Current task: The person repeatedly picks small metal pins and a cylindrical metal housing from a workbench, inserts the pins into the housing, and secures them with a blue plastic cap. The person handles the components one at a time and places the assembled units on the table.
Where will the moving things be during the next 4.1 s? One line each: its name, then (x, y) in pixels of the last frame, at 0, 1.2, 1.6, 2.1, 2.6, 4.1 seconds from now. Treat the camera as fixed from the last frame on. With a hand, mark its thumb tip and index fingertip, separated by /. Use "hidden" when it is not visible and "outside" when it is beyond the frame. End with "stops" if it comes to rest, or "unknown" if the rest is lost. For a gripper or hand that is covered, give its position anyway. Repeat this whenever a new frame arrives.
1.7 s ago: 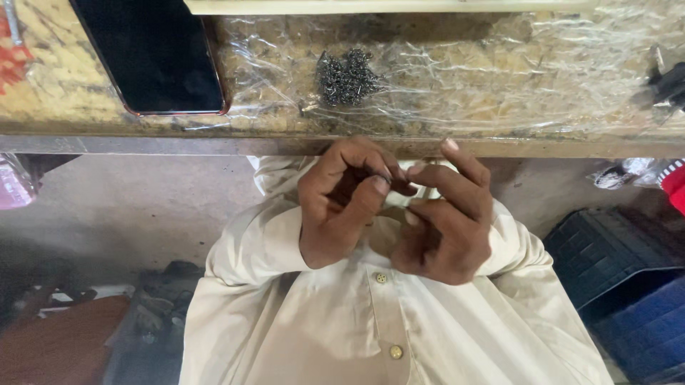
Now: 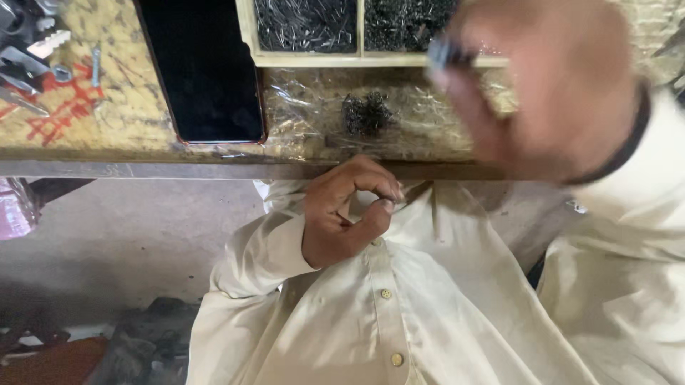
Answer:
cylindrical metal housing: hidden (409, 243) hidden hidden hidden (388, 196)
blue plastic cap: hidden hidden hidden hidden (500, 35) (401, 199)
small metal lock core: (390, 201) (403, 235) hidden hidden hidden hidden
left hand: (383, 203)/(386, 196) (391, 246)/(382, 240) (406, 243)/(402, 210) (403, 205)/(407, 201) (394, 206)/(395, 198) (386, 197)/(385, 188)

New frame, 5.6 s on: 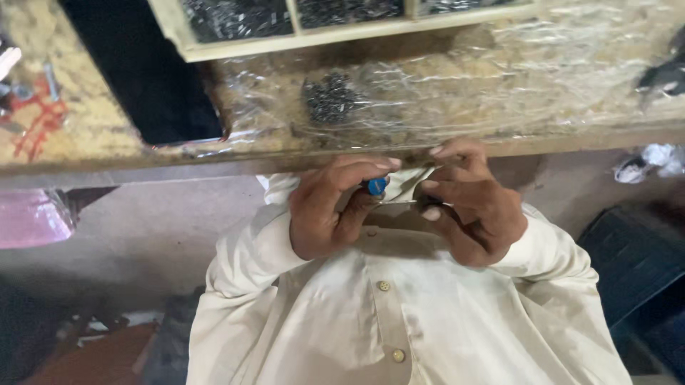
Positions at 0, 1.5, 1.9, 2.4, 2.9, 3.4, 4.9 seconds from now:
small metal lock core: hidden hidden hidden hidden hidden (385, 202) (368, 188)
left hand: (377, 186)/(381, 168) (390, 197)/(378, 160) (380, 200)/(371, 164) (379, 205)/(375, 176) (397, 228)/(397, 205) (381, 209)/(370, 203) (364, 184)/(366, 178)
right hand: (446, 197)/(450, 182) outside (497, 111)/(489, 101) (474, 132)/(489, 111) (420, 185)/(418, 176) (413, 118)/(400, 99) (454, 132)/(421, 105)

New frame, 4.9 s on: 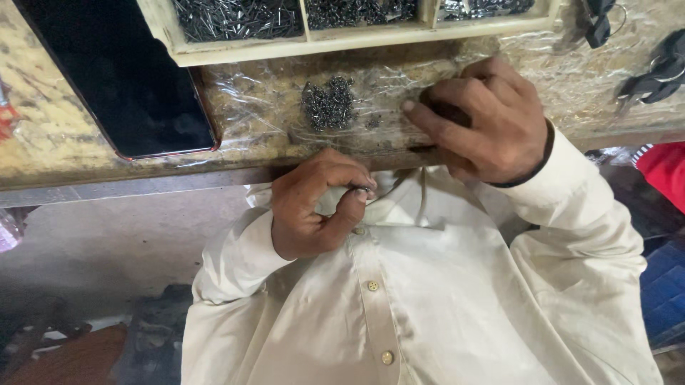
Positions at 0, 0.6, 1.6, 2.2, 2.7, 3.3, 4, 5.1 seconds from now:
small metal lock core: (364, 191) (363, 189) (393, 188) (383, 195) (370, 164) (367, 158) (372, 155) (368, 189)
left hand: (360, 187)/(362, 181) (359, 187)/(363, 180) (387, 194)/(384, 186) (380, 197)/(377, 184) (372, 173)/(370, 162) (365, 166)/(365, 155) (368, 165)/(369, 153) (365, 194)/(367, 187)
right hand: (446, 133)/(417, 107) (430, 106)/(432, 95) (420, 183)/(415, 180) (383, 192)/(386, 181) (317, 29)/outside outside outside (421, 187)/(426, 186)

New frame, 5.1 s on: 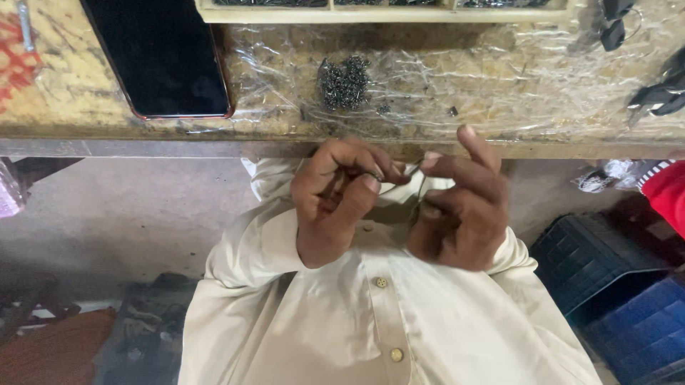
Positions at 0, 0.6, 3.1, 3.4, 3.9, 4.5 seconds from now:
cylindrical metal housing: hidden hidden outside (409, 118) (399, 138) (399, 194)
small metal lock core: (375, 178) (393, 192) (373, 157) (371, 159) (368, 159) (391, 199)
left hand: (371, 182)/(374, 174) (386, 194)/(388, 189) (369, 163)/(374, 151) (368, 161)/(371, 152) (362, 162)/(367, 152) (381, 201)/(383, 197)
right hand: (428, 181)/(434, 179) (373, 198)/(414, 189) outside (475, 99)/(484, 78) (417, 148)/(409, 123) (411, 202)/(407, 175)

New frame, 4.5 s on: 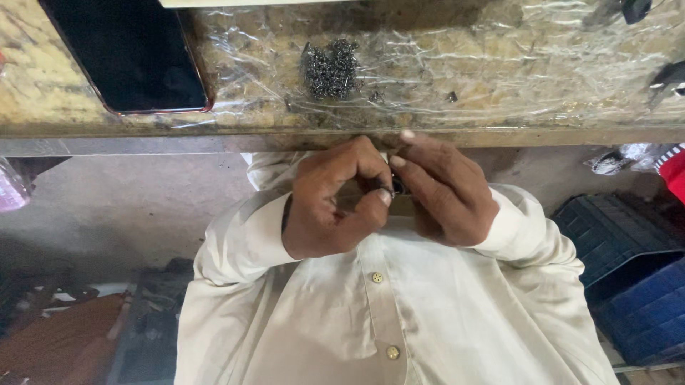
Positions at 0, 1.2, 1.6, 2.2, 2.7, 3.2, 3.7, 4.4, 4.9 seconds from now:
cylindrical metal housing: (397, 184) hidden hidden hidden (371, 154) (367, 182) (372, 195) hidden hidden
blue plastic cap: hidden hidden hidden hidden (401, 152) (372, 177) (375, 189) (375, 172) (386, 181)
black-headed keys on a ring: (636, 9) (636, 9) (636, 9) (636, 9) (636, 9) (636, 9) (636, 9) (442, 193) (399, 192)
left hand: (377, 193)/(378, 189) (405, 213)/(407, 180) (383, 162)/(388, 162) (382, 169)/(387, 161) (374, 165)/(372, 160) (358, 182)/(356, 143) (375, 194)/(391, 174) (362, 174)/(378, 148) (387, 186)/(387, 151)
right hand: (411, 191)/(405, 165) (396, 200)/(414, 176) unknown

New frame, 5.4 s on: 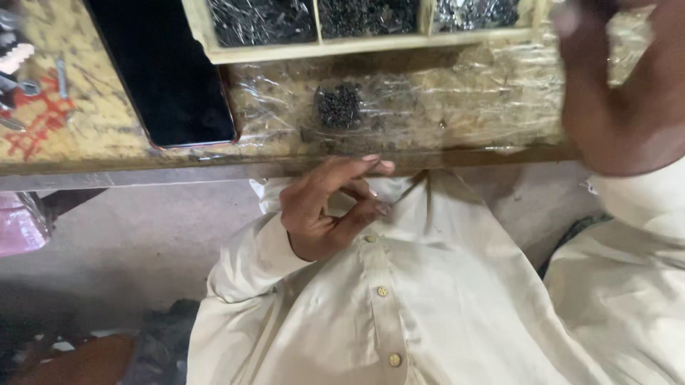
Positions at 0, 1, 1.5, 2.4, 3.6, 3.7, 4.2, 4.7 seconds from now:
tiny metal latch piece: (441, 125) hidden hidden (398, 193) hidden hidden hidden hidden
left hand: (385, 207)/(367, 156) (382, 215)/(380, 208) (380, 220)/(390, 217) (389, 196)/(387, 190) (374, 176)/(372, 160) (372, 174)/(371, 159) (351, 183)/(354, 174) (359, 166)/(358, 157)

